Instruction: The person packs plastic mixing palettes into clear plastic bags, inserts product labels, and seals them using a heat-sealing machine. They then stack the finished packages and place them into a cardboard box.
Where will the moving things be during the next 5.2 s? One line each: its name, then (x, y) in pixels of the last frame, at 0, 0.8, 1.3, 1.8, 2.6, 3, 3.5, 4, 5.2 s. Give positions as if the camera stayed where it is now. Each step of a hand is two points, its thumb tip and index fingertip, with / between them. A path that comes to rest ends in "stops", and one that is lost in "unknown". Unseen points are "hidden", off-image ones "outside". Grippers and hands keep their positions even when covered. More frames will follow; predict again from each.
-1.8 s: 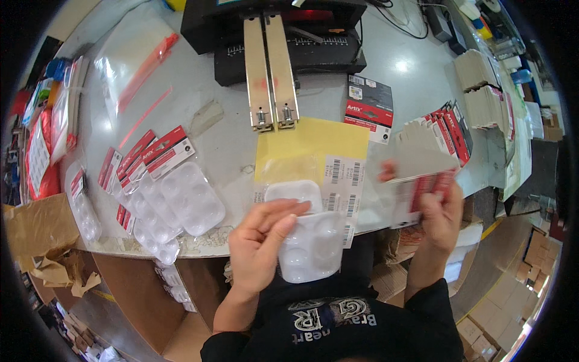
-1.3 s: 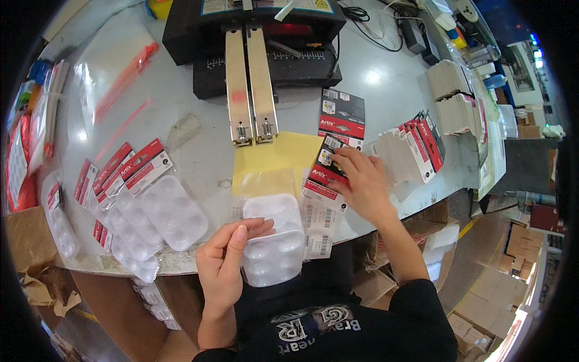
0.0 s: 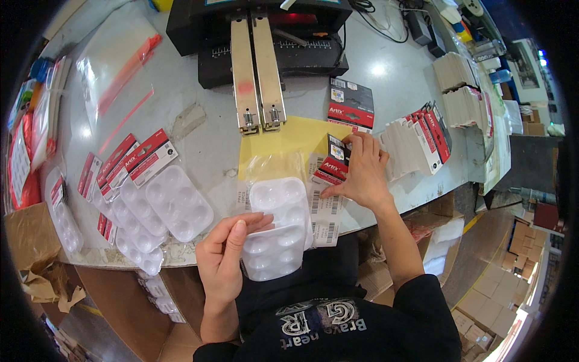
bagged white mixing palette: (273, 253) (275, 254) (285, 260) (286, 263) (268, 239) (270, 244) (261, 187) (169, 195) (175, 198)
bagged white mixing palette: (279, 199) (279, 199) (279, 199) (279, 199) (279, 199) (279, 199) (279, 199) (279, 199) (292, 245)
red and black Artix header card: (337, 161) (374, 152) (299, 201) (291, 205) (257, 170) (258, 175) (233, 121) (154, 146) (160, 143)
red and black Artix header card: hidden (340, 144) (340, 144) (340, 144) (340, 144) (340, 144) (340, 144) (338, 155) (297, 186)
left hand: (241, 223)/(257, 216) (257, 221)/(268, 210) (275, 231)/(279, 223) (270, 226)/(276, 223) (224, 206)/(237, 206) (225, 207)/(236, 212) (220, 143)/(231, 157) (183, 178)/(162, 175) (264, 213)/(268, 213)
right hand: (327, 195)/(349, 140) (350, 175)/(366, 130) (304, 217)/(294, 178) (295, 223)/(292, 189) (301, 187)/(300, 196) (308, 202)/(307, 208) (290, 136)/(287, 144) (345, 163)/(360, 128) (298, 204)/(305, 172)

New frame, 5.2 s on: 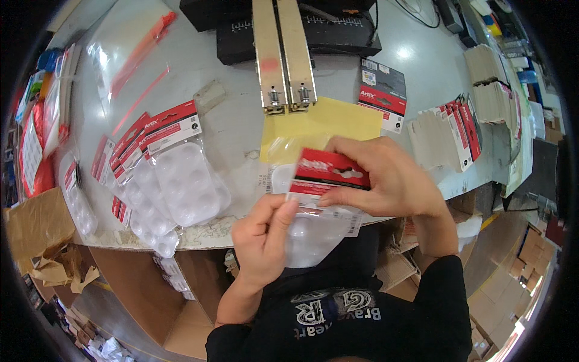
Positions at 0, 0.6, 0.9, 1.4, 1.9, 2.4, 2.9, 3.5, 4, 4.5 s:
bagged white mixing palette: (315, 237) (290, 228) (287, 178) (285, 170) (157, 183) (114, 160) stops
bagged white mixing palette: (282, 178) (282, 178) (282, 178) (282, 178) (282, 178) (310, 203) (334, 219) (338, 231) (318, 234) (322, 230)
red and black Artix header card: (327, 177) (289, 159) (258, 111) (255, 100) (132, 134) (97, 150) stops
red and black Artix header card: hidden hidden hidden hidden hidden hidden (458, 127) (458, 133) (464, 144) (460, 139)
left hand: (287, 201)/(291, 200) (246, 189)/(256, 188) (241, 132)/(251, 146) (243, 120)/(252, 138) (126, 158)/(121, 161) (271, 165)/(261, 166) (277, 179)/(273, 182) (288, 184)/(297, 173) (274, 192)/(282, 186) (280, 189)/(287, 183)
right hand: (325, 194)/(334, 159) (339, 186)/(339, 187) (321, 123)/(319, 128) (323, 118)/(321, 125) (456, 122)/(477, 107) (446, 134)/(472, 108) (442, 132)/(469, 104) (453, 121)/(464, 113) (458, 130)/(477, 114) (441, 155)/(476, 121)

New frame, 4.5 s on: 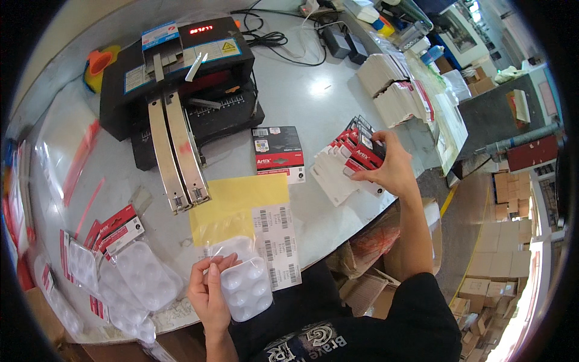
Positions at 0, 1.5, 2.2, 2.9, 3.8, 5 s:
bagged white mixing palette: (246, 289) (256, 303) (253, 300) (234, 297) (131, 269) (133, 266)
bagged white mixing palette: (235, 247) (235, 247) (235, 247) (235, 247) (235, 247) (246, 272)
red and black Artix header card: (366, 158) (264, 239) (243, 259) (216, 245) (103, 230) (108, 222)
red and black Artix header card: (278, 153) (278, 153) (278, 153) (278, 153) (273, 150) (268, 144)
left hand: (213, 265)/(219, 258) (239, 274)/(246, 268) (231, 277)/(231, 276) (191, 272)/(201, 272) (105, 250)/(99, 256) (221, 248)/(210, 242)
right hand: (352, 182)/(377, 134) (264, 252)/(261, 226) (230, 251)/(238, 232) (259, 249)/(260, 254) (273, 184)/(268, 128) (269, 172)/(281, 122)

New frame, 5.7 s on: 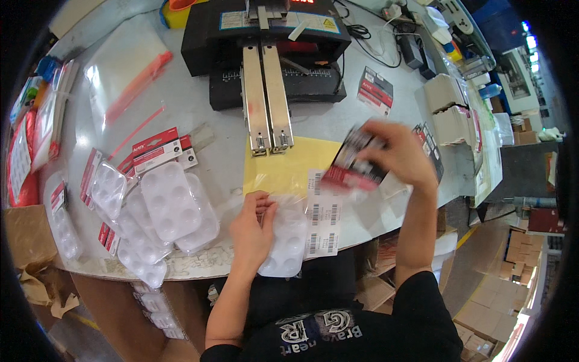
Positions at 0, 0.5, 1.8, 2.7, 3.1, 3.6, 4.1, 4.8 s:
bagged white mixing palette: (284, 238) (286, 241) (289, 253) (269, 243) (267, 202) (157, 227) (160, 215) (160, 215)
bagged white mixing palette: hidden hidden (263, 209) (263, 209) (263, 209) (263, 209) (284, 225) (284, 247)
red and black Artix header card: (356, 163) (335, 184) (300, 209) (265, 191) (241, 145) (131, 170) (146, 161) (146, 161)
red and black Artix header card: hidden hidden hidden hidden hidden (423, 170) (417, 163) (345, 179)
left hand: (274, 206)/(264, 196) (274, 207)/(265, 198) (275, 228)/(275, 226) (231, 212)/(238, 214) (228, 162)/(234, 177) (121, 189)/(124, 194) (249, 201)/(241, 202) (273, 221)/(280, 221)
right hand: (358, 156)/(359, 136) (335, 217)/(343, 158) (299, 226)/(300, 204) (305, 213)/(304, 217) (294, 160)/(290, 167) (437, 157)/(435, 155) (403, 172)/(427, 147) (336, 192)/(348, 163)

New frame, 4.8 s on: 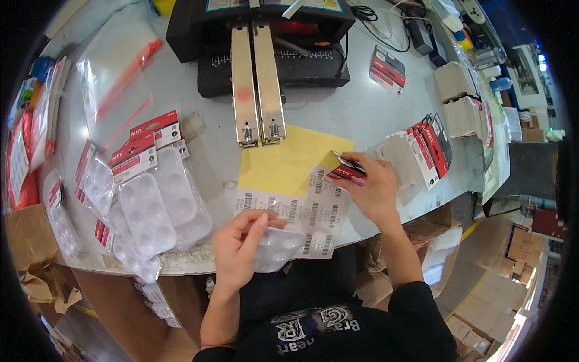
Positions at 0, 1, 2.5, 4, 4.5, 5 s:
bagged white mixing palette: (276, 249) (316, 259) (286, 263) (265, 235) (260, 202) (161, 222)
red and black Artix header card: (347, 171) (346, 178) (301, 205) (255, 171) (233, 135) (134, 157)
left hand: (266, 218)/(275, 217) (327, 232)/(325, 205) (273, 227)/(273, 229) (219, 187)/(233, 201) (218, 156)/(228, 174) (122, 180)/(125, 185)
right hand: (338, 185)/(351, 154) (338, 206)/(358, 156) (292, 233)/(294, 197) (296, 177)/(297, 185) (292, 148)/(289, 155) (351, 158)/(358, 146)

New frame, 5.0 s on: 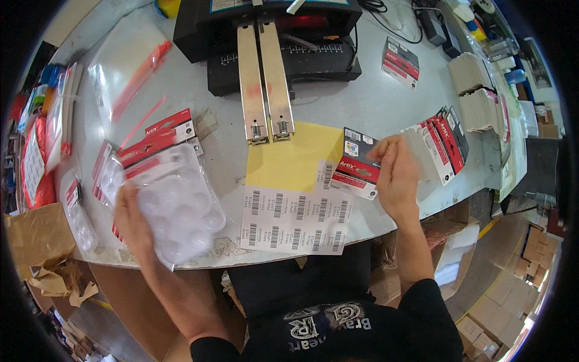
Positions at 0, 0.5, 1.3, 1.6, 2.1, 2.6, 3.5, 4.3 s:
bagged white mixing palette: (176, 217) (145, 208) (145, 208) (145, 208) (145, 208) (162, 222) hidden hidden
red and black Artix header card: (149, 156) (138, 150) (138, 150) (138, 150) (138, 150) (146, 162) hidden hidden
red and black Artix header card: (358, 164) (373, 168) (370, 203) (374, 187) (368, 190) stops
stack of packaged palettes: hidden hidden (156, 206) (156, 206) (164, 187) (162, 207) (167, 240) (143, 156)
left hand: (138, 178)/(141, 183) (293, 224)/(279, 190) (305, 207)/(299, 179) (219, 213)/(188, 204) (162, 182)/(136, 180) (163, 200)/(150, 186) (201, 271)/(173, 233) (177, 181)/(136, 135)
right hand: (364, 153)/(372, 141) (358, 180)/(369, 158) (361, 207)/(369, 195) (358, 196)/(378, 172) (165, 151)/(200, 145) (165, 208)/(189, 163) (204, 268)/(202, 198) (201, 172)/(204, 127)

